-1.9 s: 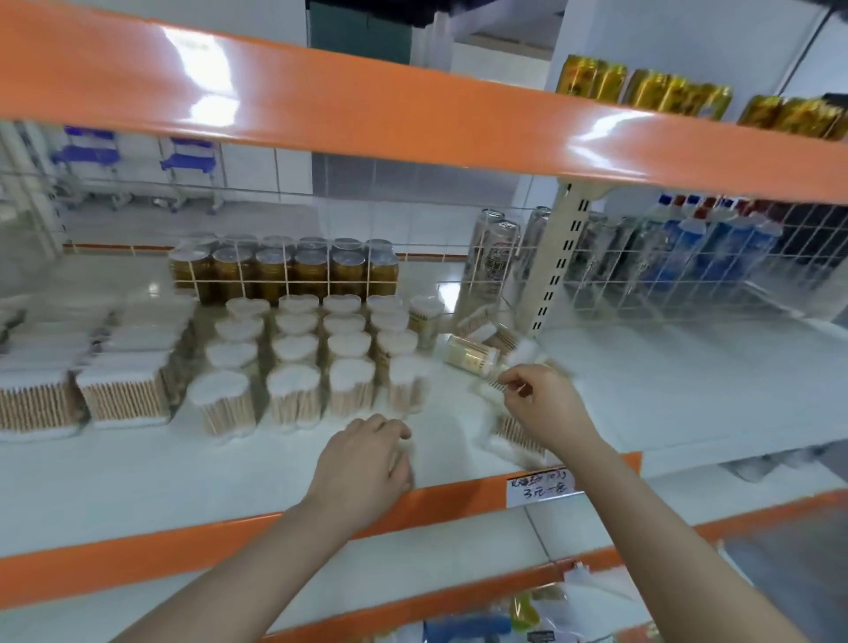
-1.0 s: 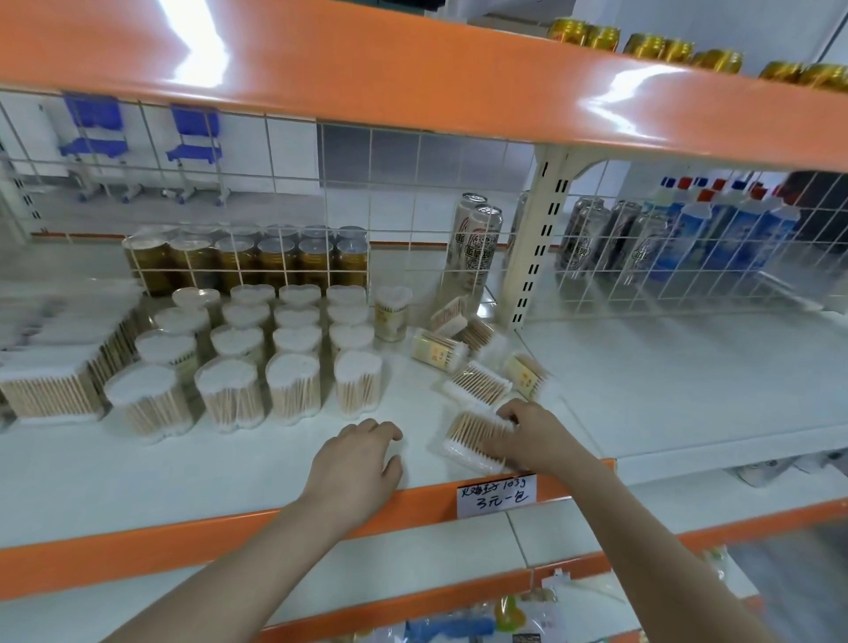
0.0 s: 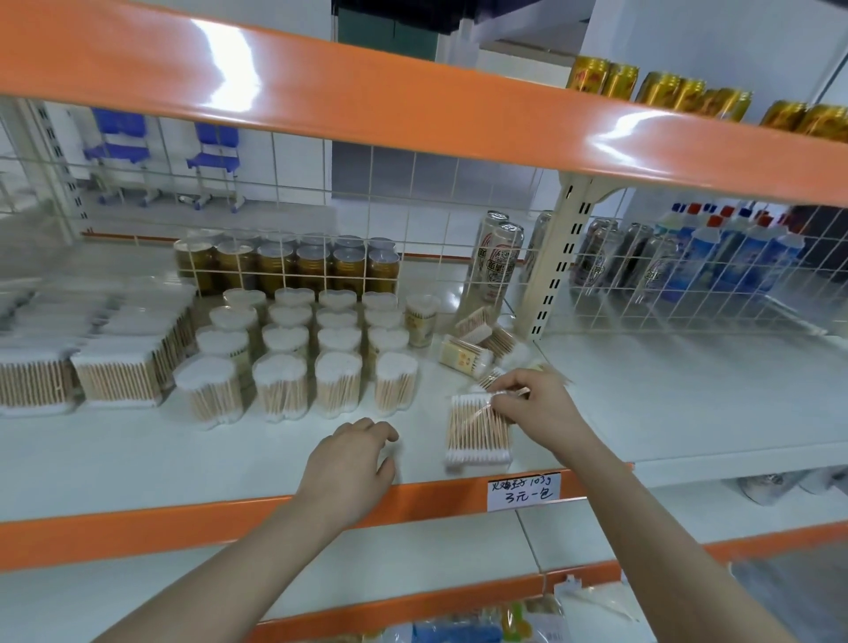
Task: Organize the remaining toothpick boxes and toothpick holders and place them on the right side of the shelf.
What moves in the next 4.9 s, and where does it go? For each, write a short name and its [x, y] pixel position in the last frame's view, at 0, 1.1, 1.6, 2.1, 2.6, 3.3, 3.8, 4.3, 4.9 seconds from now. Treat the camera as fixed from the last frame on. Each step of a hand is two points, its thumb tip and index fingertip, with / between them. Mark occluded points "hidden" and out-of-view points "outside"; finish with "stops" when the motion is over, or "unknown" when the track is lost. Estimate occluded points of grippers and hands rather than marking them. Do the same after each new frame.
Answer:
flat bag of cotton swabs with green and white label: [477, 430] [210, 417] [87, 420] [81, 416] [65, 417] [90, 438] [87, 435] [82, 431] [78, 432]
left hand: [392, 441]/[402, 414] [166, 488]/[152, 450] [22, 447]/[53, 426] [5, 434]/[32, 420] outside/[6, 441] [26, 427]/[39, 395] [40, 426]/[65, 420] [20, 438]/[46, 428] [26, 446]/[33, 432]
right hand: [492, 397]/[487, 392] [243, 382]/[236, 378] [164, 382]/[148, 396] [132, 411]/[126, 385] [99, 417]/[101, 398] [98, 393]/[97, 375] [86, 383]/[73, 374] [113, 382]/[104, 374] [100, 376]/[89, 373]

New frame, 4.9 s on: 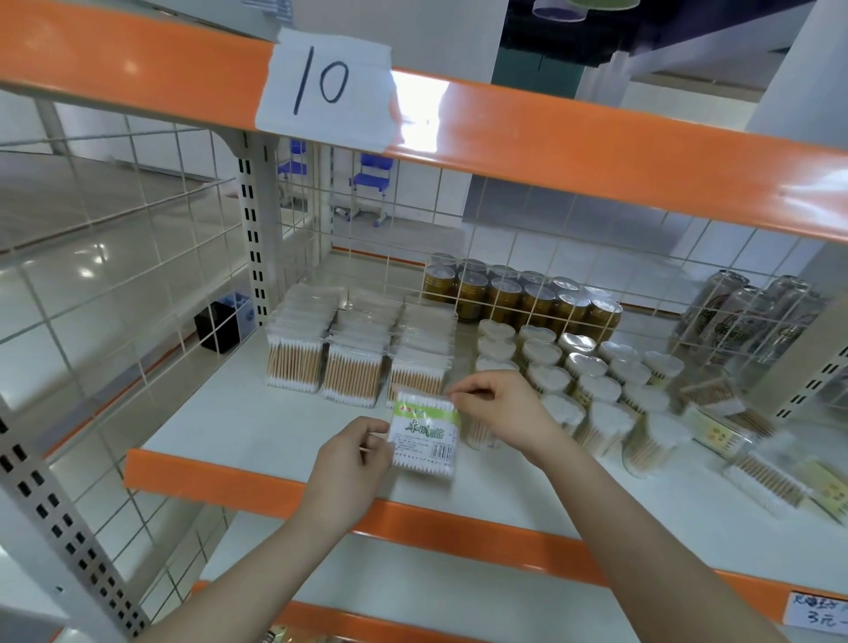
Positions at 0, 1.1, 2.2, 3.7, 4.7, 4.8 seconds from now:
flat bag of cotton swabs with green and white label: [425, 436] [345, 428] [316, 394] [307, 374] [297, 377] [292, 375]
left hand: [387, 438]/[390, 427] [327, 436]/[315, 433] [315, 423]/[322, 371] [304, 397]/[286, 368] [279, 392]/[274, 382] [283, 403]/[278, 401]
right hand: [449, 393]/[439, 389] [416, 380]/[400, 367] [379, 361]/[363, 353] [358, 367]/[344, 337] [370, 362]/[358, 345] [374, 367]/[361, 355]

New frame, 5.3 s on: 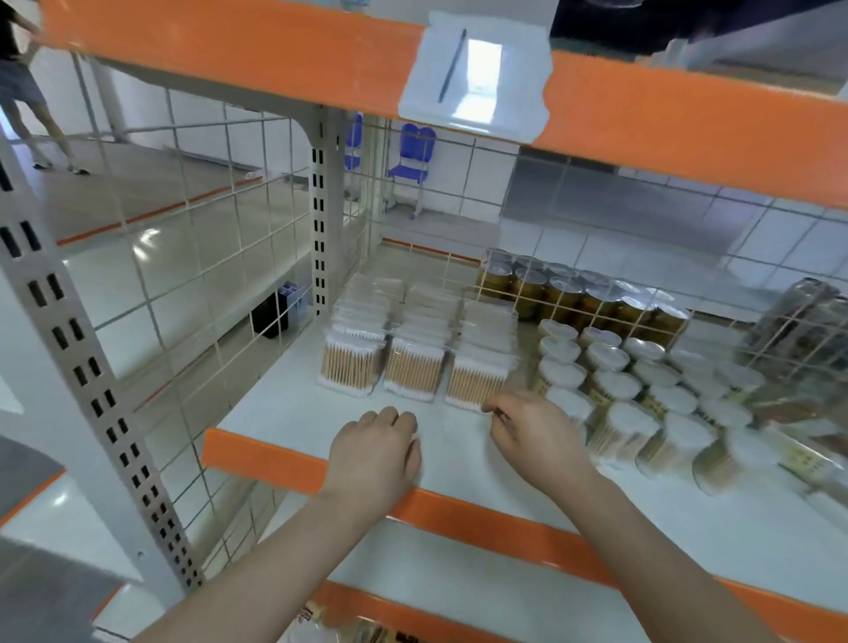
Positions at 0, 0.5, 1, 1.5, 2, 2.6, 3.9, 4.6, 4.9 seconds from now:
flat bag of cotton swabs with green and white label: hidden outside outside outside outside outside [846, 539] stops
left hand: [404, 481]/[401, 458] [499, 468]/[498, 450] [613, 495]/[604, 474] [729, 522]/[714, 497] [786, 529]/[770, 503] [794, 530]/[772, 506] [770, 525]/[753, 505] [783, 574]/[801, 522] [794, 553]/[805, 529]
right hand: [497, 409]/[479, 399] [601, 469]/[578, 454] [726, 516]/[697, 498] [847, 534]/[814, 512] outside outside outside outside outside

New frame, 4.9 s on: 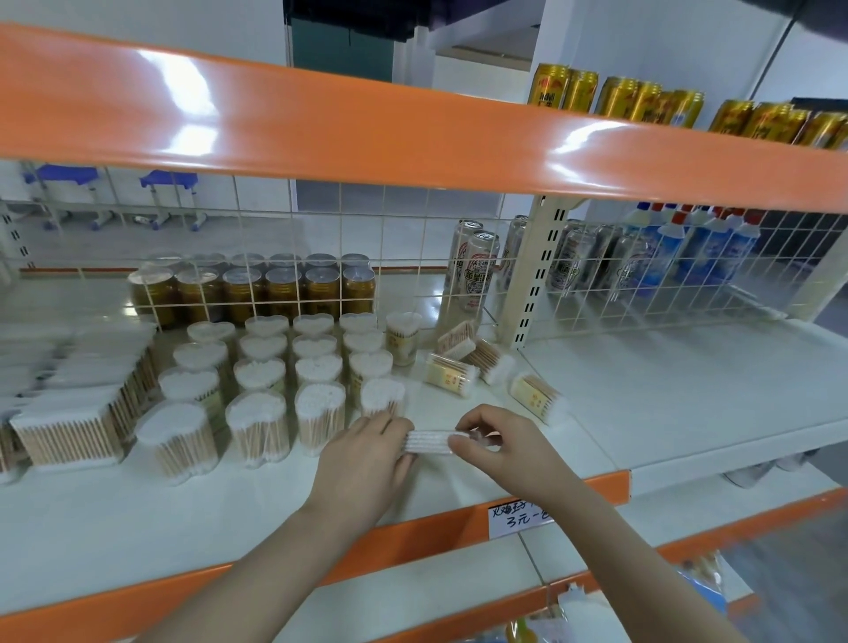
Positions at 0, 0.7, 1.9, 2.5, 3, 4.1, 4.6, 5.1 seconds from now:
flat bag of cotton swabs with green and white label: [435, 441] [427, 444] [392, 432] [359, 440] [356, 447] [358, 472] [295, 479] [126, 527]
left hand: [410, 475]/[407, 452] [397, 420]/[395, 400] [365, 438]/[347, 402] [324, 458]/[321, 437] [326, 477]/[318, 464] [334, 487]/[329, 488] [279, 501]/[262, 506] [118, 551]/[75, 569]
right hand: [448, 438]/[453, 432] [463, 457]/[448, 431] [412, 455]/[415, 385] [388, 419]/[384, 394] [382, 409]/[372, 394] [378, 424]/[362, 402] [363, 413]/[342, 398] [267, 431]/[241, 419]

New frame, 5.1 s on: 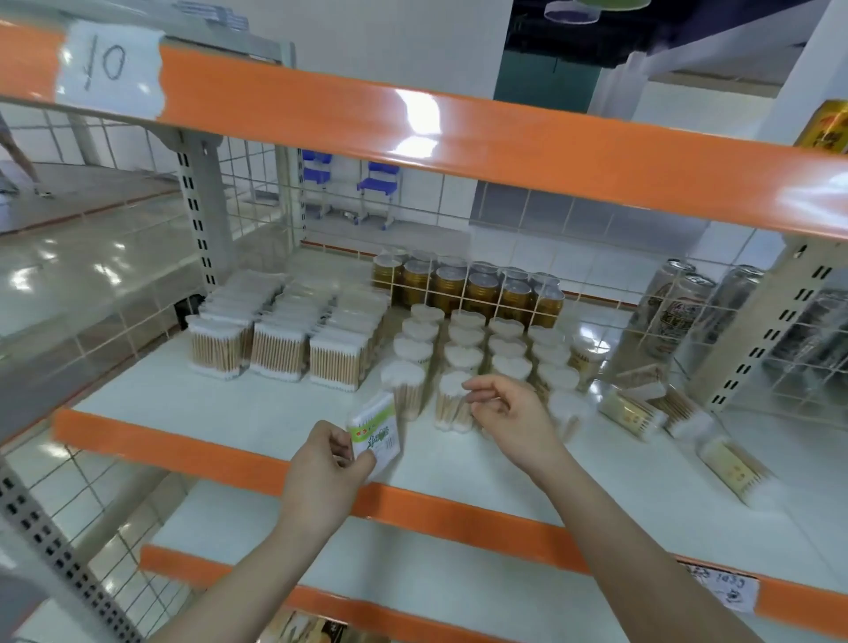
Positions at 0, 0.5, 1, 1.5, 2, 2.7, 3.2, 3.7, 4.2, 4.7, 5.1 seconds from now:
flat bag of cotton swabs with green and white label: [375, 436] [306, 415] [283, 389] [289, 383] [290, 382] [294, 375] [291, 359] [285, 353] [268, 361] stops
left hand: [367, 451]/[349, 451] [299, 435]/[278, 436] [278, 414]/[255, 416] [287, 407]/[269, 359] [270, 402]/[284, 362] [277, 407]/[273, 357] [288, 392]/[277, 341] [279, 354]/[282, 343] [307, 418]/[307, 402] [371, 426]/[373, 421] [447, 436]/[453, 422]
right hand: [477, 402]/[461, 386] [421, 386]/[406, 366] [374, 362]/[364, 339] [356, 346]/[348, 326] [337, 341]/[329, 319] [329, 345]/[307, 316] [326, 341]/[301, 320] [334, 336]/[323, 308] [394, 340]/[389, 319] [481, 385]/[475, 367] [557, 412]/[546, 391]

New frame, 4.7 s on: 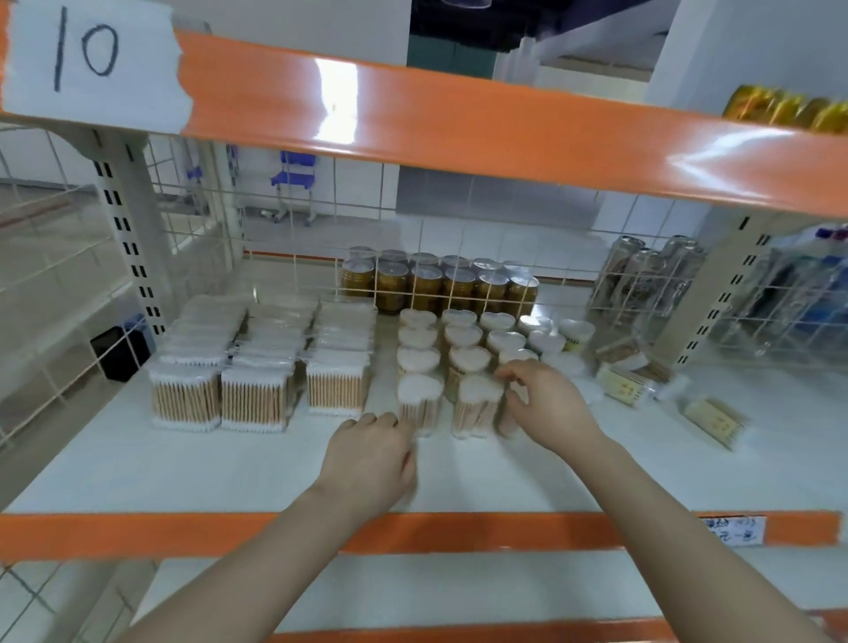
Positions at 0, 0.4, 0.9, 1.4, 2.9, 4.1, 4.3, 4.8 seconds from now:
clear swab packet with yellow label: [624, 384] [624, 384] [624, 384] [624, 384] [655, 416] [648, 419] [645, 420] [635, 427]
left hand: [406, 454]/[402, 446] [488, 448]/[484, 431] [560, 450]/[553, 432] [590, 446]/[579, 432] [602, 454]/[592, 436] [655, 450]/[614, 455] [654, 452]/[615, 462] [651, 462]/[609, 446]
right hand: [508, 388]/[493, 370] [583, 403]/[565, 382] [648, 413]/[629, 388] [656, 407]/[645, 377] [667, 421]/[672, 390] [652, 365]/[692, 400] [650, 367]/[680, 403] [654, 386]/[648, 391]

